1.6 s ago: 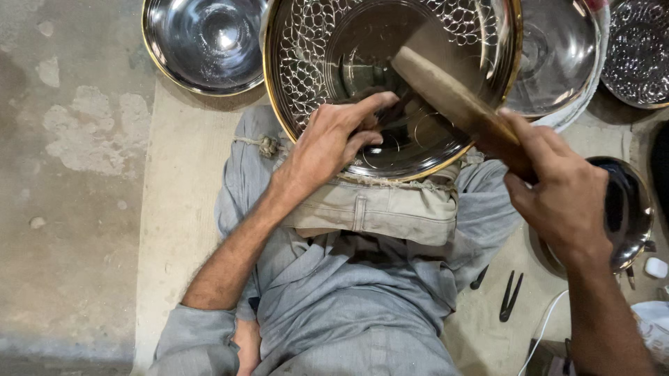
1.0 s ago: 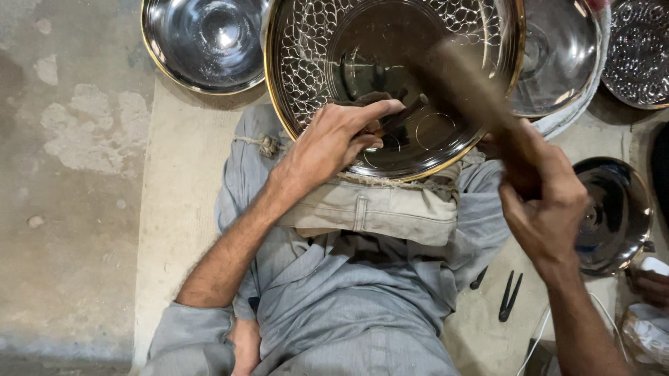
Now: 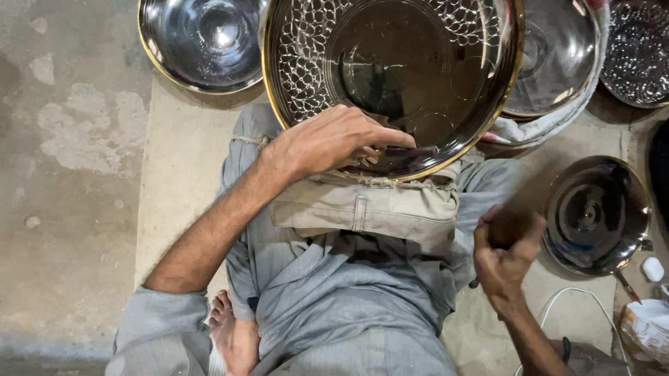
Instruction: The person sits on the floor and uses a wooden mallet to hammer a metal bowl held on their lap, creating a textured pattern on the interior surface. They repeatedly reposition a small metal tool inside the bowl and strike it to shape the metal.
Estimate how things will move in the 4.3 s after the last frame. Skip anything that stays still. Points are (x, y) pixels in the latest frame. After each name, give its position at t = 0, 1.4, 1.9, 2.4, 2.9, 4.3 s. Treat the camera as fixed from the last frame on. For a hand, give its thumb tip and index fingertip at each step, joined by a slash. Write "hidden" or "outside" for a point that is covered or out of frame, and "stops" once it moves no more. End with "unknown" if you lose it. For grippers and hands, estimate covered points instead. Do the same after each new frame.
wooden mallet stick: (509, 214) (284, 160) (470, 223) (542, 152) (506, 130) (478, 57)
small dark metal chisel: (402, 153) (143, 117) (355, 108) (380, 113) (384, 111) (374, 107)
left hand: (378, 146)/(419, 133) (177, 127)/(129, 101) (361, 139)/(351, 89) (371, 142)/(382, 97) (373, 141)/(385, 94) (366, 137)/(369, 90)
right hand: (488, 217)/(517, 206) (344, 242)/(331, 152) (449, 264)/(463, 212) (514, 208)/(549, 164) (502, 186)/(529, 134) (522, 123)/(517, 56)

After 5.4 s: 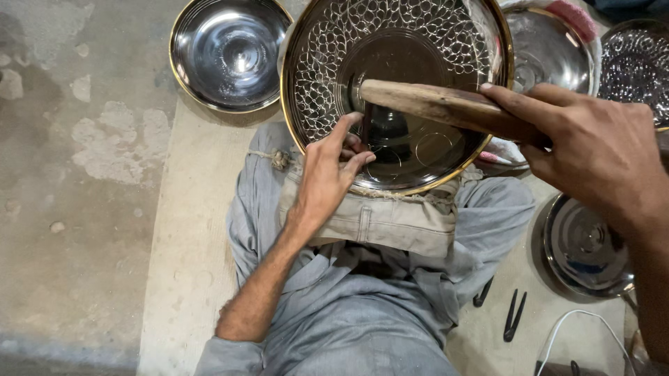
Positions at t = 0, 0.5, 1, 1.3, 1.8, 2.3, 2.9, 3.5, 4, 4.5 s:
wooden mallet stick: (460, 109) (477, 89) (502, 101) (509, 132) (475, 202) (501, 186) (501, 146) (457, 129) (452, 113) (457, 116)
small dark metal chisel: (366, 127) (377, 129) (386, 130) (394, 138) (405, 167) (392, 135) (397, 140) (377, 132) (364, 130) (365, 130)
left hand: (371, 155)/(363, 116) (376, 157)/(372, 113) (379, 157)/(385, 116) (384, 164)/(396, 125) (386, 178)/(420, 158) (379, 162)/(395, 119) (379, 164)/(397, 123) (372, 158)/(376, 116) (366, 155)/(362, 114) (368, 160)/(363, 119)
right hand: (525, 143)/(498, 89) (520, 146)/(515, 83) (518, 159)/(520, 97) (502, 186)/(520, 127) (492, 233)/(512, 202) (504, 231)/(525, 184) (502, 198)/(518, 141) (498, 172)/(495, 117) (508, 149)/(488, 101) (517, 158)/(490, 104)

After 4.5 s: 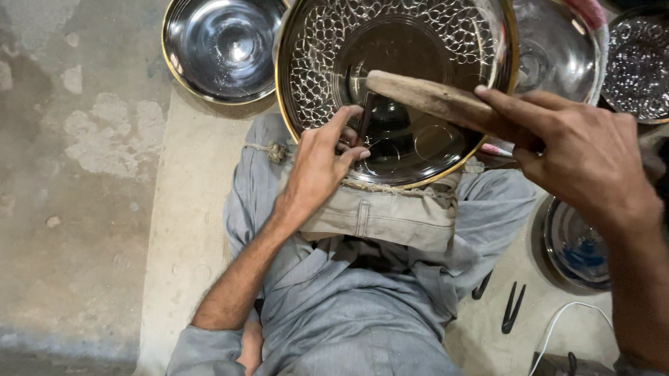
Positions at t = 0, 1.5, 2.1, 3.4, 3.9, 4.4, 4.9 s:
wooden mallet stick: (458, 108) (478, 119) (474, 184) (486, 118) (452, 98) (398, 174) (280, 203)
small dark metal chisel: (364, 122) (385, 128) (399, 148) (364, 120) (357, 120) (279, 85) (121, 86)
left hand: (367, 152)/(362, 110) (377, 156)/(386, 113) (382, 168)/(410, 134) (363, 151)/(359, 110) (361, 149)/(354, 109) (301, 109)/(272, 72) (164, 106)/(100, 80)
right hand: (519, 150)/(492, 94) (508, 183)/(514, 120) (492, 232)/(517, 181) (513, 178)/(528, 116) (508, 139)/(486, 82) (422, 249)/(423, 182) (320, 263)/(324, 217)

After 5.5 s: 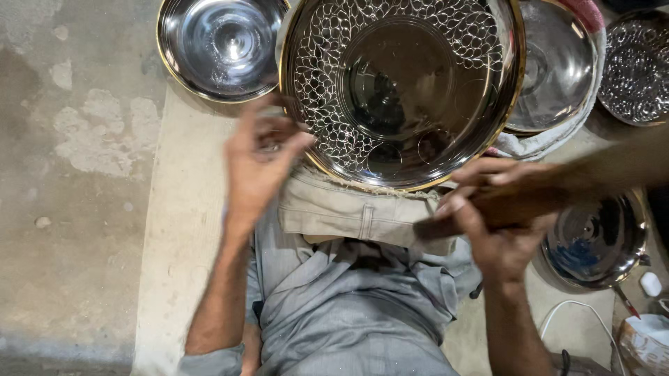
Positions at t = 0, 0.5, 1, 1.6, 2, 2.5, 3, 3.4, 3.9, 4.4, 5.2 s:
wooden mallet stick: (554, 188) (560, 117) (489, 115) (465, 111) (471, 69) (451, 71) (458, 100) (474, 110) (462, 81) (461, 101) (466, 116)
small dark metal chisel: (287, 117) (370, 121) (378, 124) (373, 126) (368, 122) (352, 124) (357, 126) (367, 121) (368, 122) (370, 126) (377, 129)
left hand: (307, 136)/(280, 96) (370, 152)/(366, 107) (374, 155)/(377, 108) (375, 153)/(371, 106) (369, 149)/(366, 107) (363, 149)/(344, 108) (366, 155)/(351, 113) (372, 150)/(362, 107) (371, 152)/(361, 109) (372, 152)/(366, 111) (376, 159)/(375, 115)
right hand: (448, 199)/(482, 176) (513, 187)/(554, 141) (503, 176)/(526, 123) (519, 145)/(508, 93) (512, 129)/(491, 75) (492, 109)/(463, 57) (505, 123)/(482, 68) (520, 135)/(496, 87) (509, 128)/(485, 71) (504, 140)/(489, 77) (513, 158)/(502, 97)

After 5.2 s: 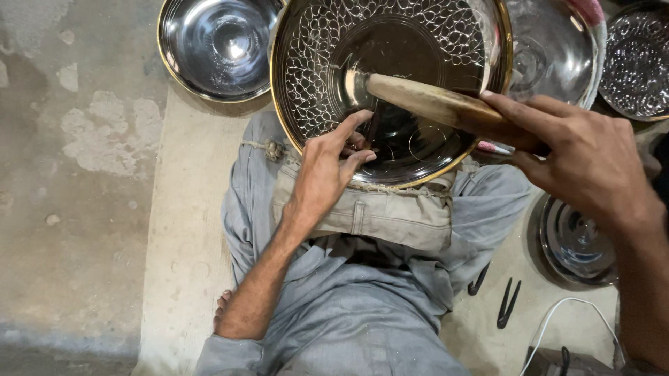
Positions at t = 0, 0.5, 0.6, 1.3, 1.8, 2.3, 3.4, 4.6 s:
wooden mallet stick: (462, 113) (472, 144) (517, 136) (486, 182) (491, 79) (449, 61) (449, 49) (467, 95)
small dark metal chisel: (373, 126) (392, 137) (394, 141) (377, 122) (361, 125) (354, 125) (357, 126) (363, 127)
left hand: (373, 157)/(370, 112) (379, 162)/(394, 120) (378, 164)/(397, 123) (373, 153)/(379, 107) (366, 155)/(357, 112) (364, 154)/(346, 112) (368, 154)/(351, 110) (372, 157)/(358, 114)
right hand: (510, 154)/(497, 92) (501, 195)/(507, 141) (497, 197)/(520, 151) (494, 225)/(510, 182) (525, 131)/(530, 77) (501, 93)/(474, 33) (511, 99)/(476, 43) (525, 112)/(489, 64)

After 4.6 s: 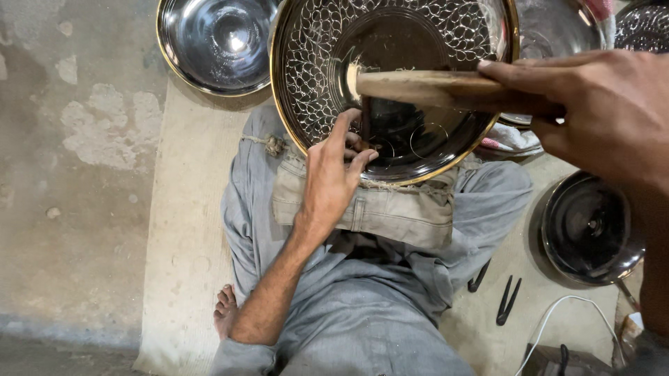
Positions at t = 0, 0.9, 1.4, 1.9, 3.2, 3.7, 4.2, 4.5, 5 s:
wooden mallet stick: (470, 91) (559, 147) (333, 195) (340, 190) (460, 167) (465, 179) (487, 160) (461, 110) (433, 45)
small dark metal chisel: (365, 122) (376, 127) (290, 73) (246, 70) (389, 139) (392, 148) (347, 119) stops
left hand: (373, 153)/(360, 109) (367, 155)/(379, 112) (310, 92)/(292, 44) (272, 93)/(236, 42) (368, 163)/(392, 122) (367, 164)/(396, 133) (358, 144)/(343, 102) stops
right hand: (529, 108)/(494, 59) (463, 197)/(481, 172) (379, 262)/(381, 222) (352, 248)/(341, 190) (479, 218)/(499, 164) (473, 232)/(494, 183) (488, 207)/(511, 158) (502, 152)/(502, 101) (492, 93)/(473, 44)

